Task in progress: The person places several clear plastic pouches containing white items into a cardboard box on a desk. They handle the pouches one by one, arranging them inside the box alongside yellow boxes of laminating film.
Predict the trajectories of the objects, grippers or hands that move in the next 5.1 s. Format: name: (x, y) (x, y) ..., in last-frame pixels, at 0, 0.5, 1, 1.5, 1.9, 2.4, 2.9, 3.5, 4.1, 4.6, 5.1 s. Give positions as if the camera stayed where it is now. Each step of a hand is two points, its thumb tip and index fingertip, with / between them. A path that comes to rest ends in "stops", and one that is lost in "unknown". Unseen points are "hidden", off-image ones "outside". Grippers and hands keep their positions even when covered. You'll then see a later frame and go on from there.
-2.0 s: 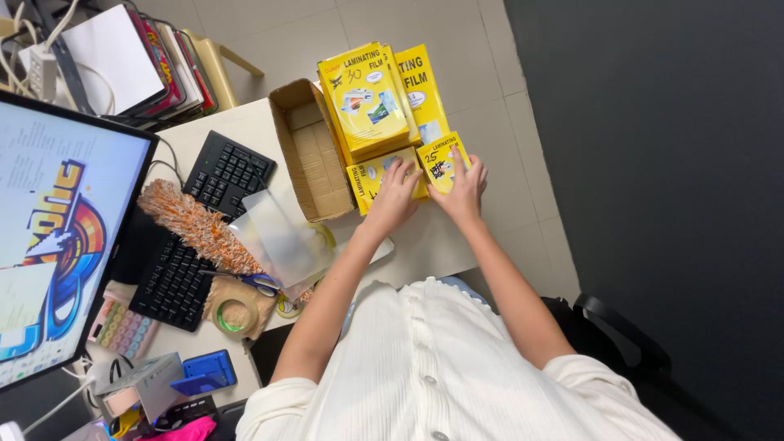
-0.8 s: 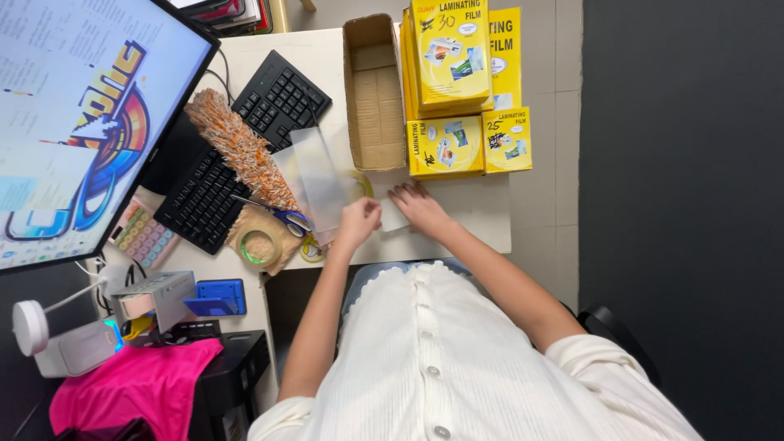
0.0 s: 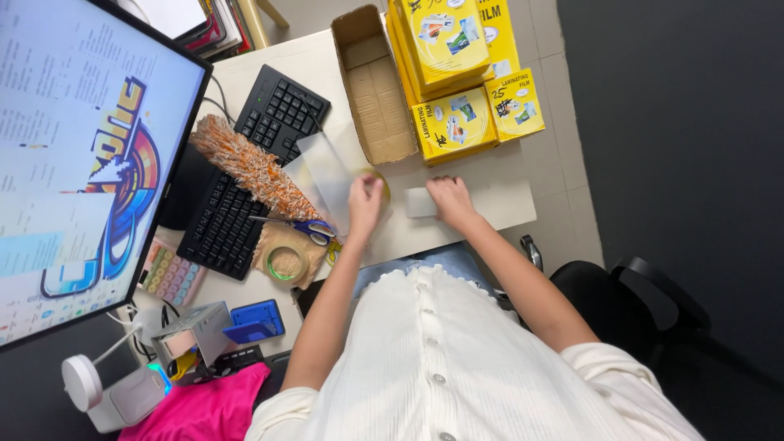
open cardboard box with colorful printed sides: (375, 86) (337, 108) (399, 202) (440, 213) (439, 220) (439, 220) (439, 220) (439, 220) (435, 192) (429, 188) (429, 188)
small stack of translucent pouches: (424, 202) (445, 193) (467, 179) (488, 141) (468, 144) (414, 212) (424, 217) (462, 184) (474, 195) (469, 191) (469, 191)
left hand: (381, 181)/(374, 177) (328, 169)/(326, 157) (353, 229)/(354, 210) (384, 207)/(392, 194) (416, 185)/(393, 157) (414, 198)/(425, 183) (433, 212)/(439, 191) (471, 198)/(474, 177) (439, 206)/(451, 183) (461, 202)/(447, 168) (466, 201)/(450, 165)
right hand: (438, 221)/(431, 192) (453, 212)/(451, 173) (474, 198)/(477, 162) (489, 167)/(504, 138) (455, 168)/(482, 128) (440, 252)/(396, 177) (438, 246)/(394, 199) (477, 190)/(459, 178) (484, 201)/(473, 183) (480, 212)/(463, 173) (482, 203)/(466, 165)

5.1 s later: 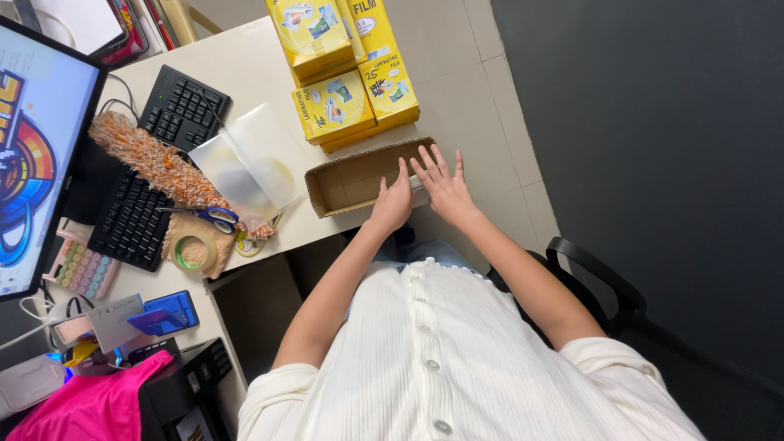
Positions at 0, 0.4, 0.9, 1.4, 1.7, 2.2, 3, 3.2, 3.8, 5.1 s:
small stack of translucent pouches: (418, 184) (417, 182) (420, 174) (418, 177) (414, 176) (415, 177) (412, 154) (414, 153) (414, 154) (279, 207)
thin stack of medium clear plastic pouches: (249, 165) (249, 165) (249, 165) (249, 165) (249, 165) (249, 165) (249, 165) (249, 165) (249, 165) (239, 200)
left hand: (417, 195)/(400, 160) (420, 193)/(399, 157) (410, 190)/(402, 163) (410, 188)/(411, 170) (409, 184)/(405, 169) (410, 181)/(408, 166) (401, 163)/(395, 151) (408, 168)/(398, 162) (412, 168)/(401, 160) (251, 219)/(226, 215)
right hand: (432, 196)/(412, 158) (429, 196)/(414, 160) (436, 180)/(432, 150) (427, 184)/(420, 164) (423, 178)/(416, 166) (423, 172)/(417, 167) (428, 162)/(428, 130) (430, 163)/(428, 126) (428, 159)/(436, 127) (277, 185)/(279, 156)

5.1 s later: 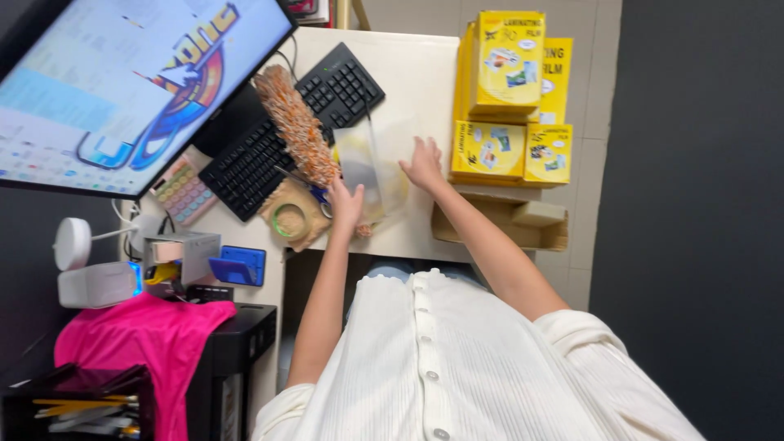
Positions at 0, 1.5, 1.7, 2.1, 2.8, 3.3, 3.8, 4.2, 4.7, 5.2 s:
small stack of translucent pouches: (539, 214) (539, 214) (539, 214) (539, 214) (539, 214) (539, 214) (526, 194) (527, 199) (530, 202) (532, 204)
thin stack of medium clear plastic pouches: (374, 169) (316, 121) (353, 148) (438, 181) (478, 183) (526, 172) (527, 171) (525, 174) (499, 189) (478, 180)
left hand: (361, 187)/(338, 173) (306, 129)/(310, 127) (348, 147)/(355, 144) (396, 187)/(406, 173) (434, 193)/(438, 183) (495, 207)/(494, 189) (514, 206)/(520, 179) (514, 206)/(523, 189) (516, 209)/(518, 197) (500, 209)/(501, 207)
right hand: (398, 164)/(412, 137) (355, 135)/(358, 130) (402, 147)/(393, 137) (487, 183)/(477, 171) (510, 185)/(499, 177) (566, 167)/(562, 162) (575, 172)/(571, 165) (564, 175)/(559, 168) (521, 195)/(516, 186) (492, 181)/(488, 175)

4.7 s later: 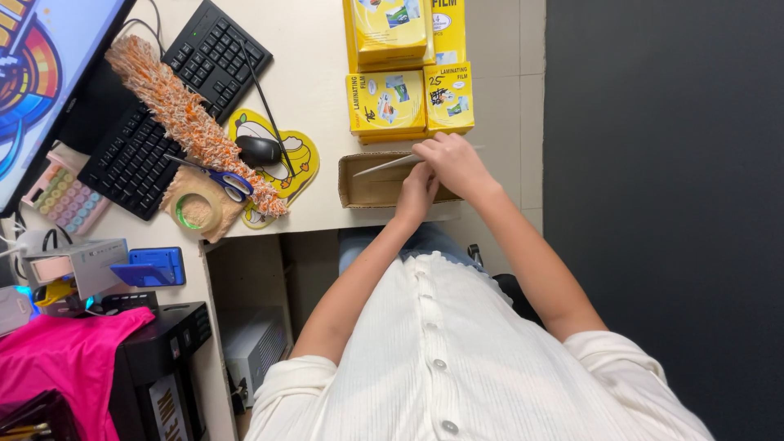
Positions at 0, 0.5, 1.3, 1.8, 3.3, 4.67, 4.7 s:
small stack of translucent pouches: (456, 166) (458, 166) (461, 163) (449, 162) (452, 160) (336, 326) (336, 326)
thin stack of medium clear plastic pouches: (407, 160) (395, 158) (394, 159) (384, 156) stops
left hand: (437, 177)/(436, 165) (429, 180)/(429, 179) (433, 173)/(432, 172) (441, 172)/(435, 160) (437, 178)/(429, 165) (130, 435)/(116, 421) outside
right hand: (431, 163)/(423, 154) (405, 155)/(400, 149) (401, 154)/(397, 150) (455, 153)/(453, 136) (463, 171)/(473, 153) (139, 426)/(121, 427) outside

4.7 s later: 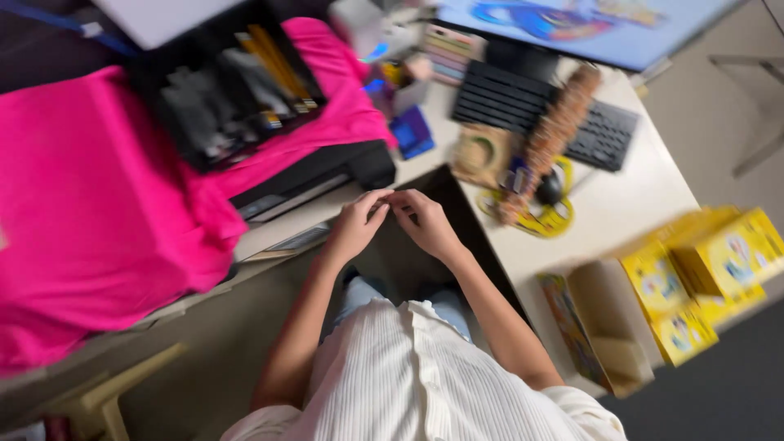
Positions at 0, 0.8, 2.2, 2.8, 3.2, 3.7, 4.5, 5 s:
large clear plastic pouch pack with pink seal strip: hidden outside (82, 189) (124, 167) (97, 154) (116, 206) (54, 185) (74, 181)
left hand: (385, 206)/(390, 189) outside (91, 236)/(89, 219) (108, 213)/(120, 204) (62, 209)/(63, 201) (90, 263)/(86, 239) (96, 174)/(73, 174) (104, 177)/(80, 161)
right hand: (396, 210)/(391, 198) (21, 237)/(10, 237) (180, 137)/(176, 134) (234, 122)/(242, 107) (198, 149)/(196, 132) (210, 190)/(187, 183) (155, 175)/(155, 145) (131, 152)/(121, 142)

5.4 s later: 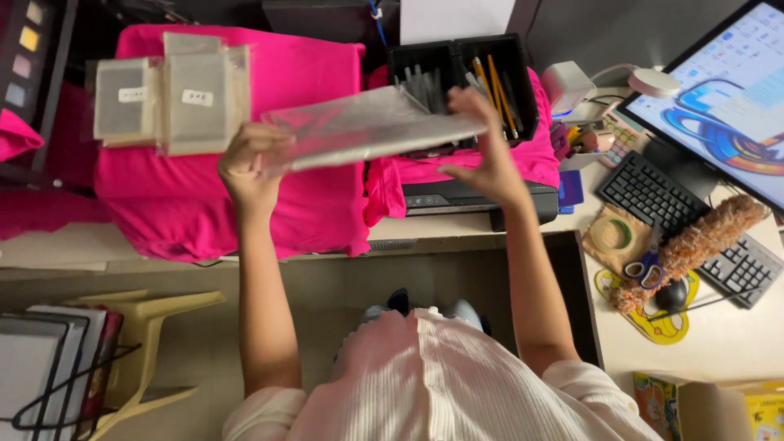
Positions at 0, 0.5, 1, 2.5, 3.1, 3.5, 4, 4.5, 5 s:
large clear plastic pouch pack with pink seal strip: (368, 129) (341, 179) (344, 177) (336, 148) (337, 166) (341, 161) (344, 166) (338, 169) (434, 136)
left hand: (297, 148)/(291, 140) (289, 218)/(282, 202) (290, 211)/(291, 197) (282, 180)/(276, 176) (278, 184)/(256, 157) (336, 134)/(324, 133) (338, 141)/(330, 135) (339, 139)/(321, 139) (394, 130)/(392, 137)
right hand: (437, 169)/(468, 94) (396, 165)/(397, 157) (396, 155)/(388, 151) (397, 156)/(397, 165) (397, 160)/(406, 174) (405, 160)/(410, 152) (398, 158)/(400, 137) (363, 214)/(351, 158) (426, 185)/(422, 184)

